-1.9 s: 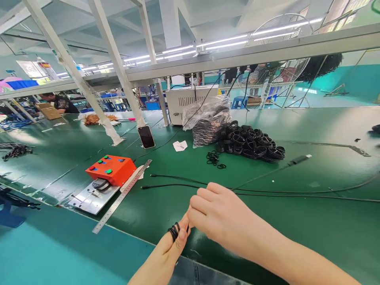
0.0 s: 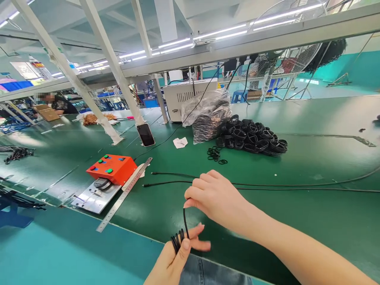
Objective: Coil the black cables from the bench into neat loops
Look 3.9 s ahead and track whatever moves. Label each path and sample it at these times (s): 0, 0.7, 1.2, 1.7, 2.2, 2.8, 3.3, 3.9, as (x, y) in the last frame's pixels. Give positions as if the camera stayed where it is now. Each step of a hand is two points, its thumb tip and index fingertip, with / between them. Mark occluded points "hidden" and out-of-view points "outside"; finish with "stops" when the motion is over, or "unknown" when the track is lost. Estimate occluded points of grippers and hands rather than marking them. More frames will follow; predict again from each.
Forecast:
black USB cable: (179, 238) (159, 201) (204, 173) (193, 176) (200, 184) (200, 180) (201, 179) (192, 177)
left hand: (190, 236)/(201, 225) (166, 187)/(178, 181) (218, 178)/(224, 171) (206, 178)/(214, 167) (212, 198)/(210, 192) (211, 198)/(220, 183) (214, 193)/(209, 189) (190, 163)/(198, 151)
right hand: (184, 199)/(193, 199) (294, 145)/(296, 153) (219, 151)/(211, 150) (227, 168)/(222, 166) (193, 183)/(194, 186) (196, 183)/(197, 183) (199, 185)/(202, 180) (211, 176)/(216, 183)

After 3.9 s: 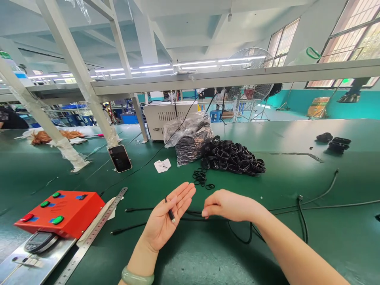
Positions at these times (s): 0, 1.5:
black USB cable: (181, 215) (192, 229)
left hand: (177, 197)/(186, 181) (209, 245)/(224, 236)
right hand: (202, 212)/(208, 219) (191, 233)/(189, 226)

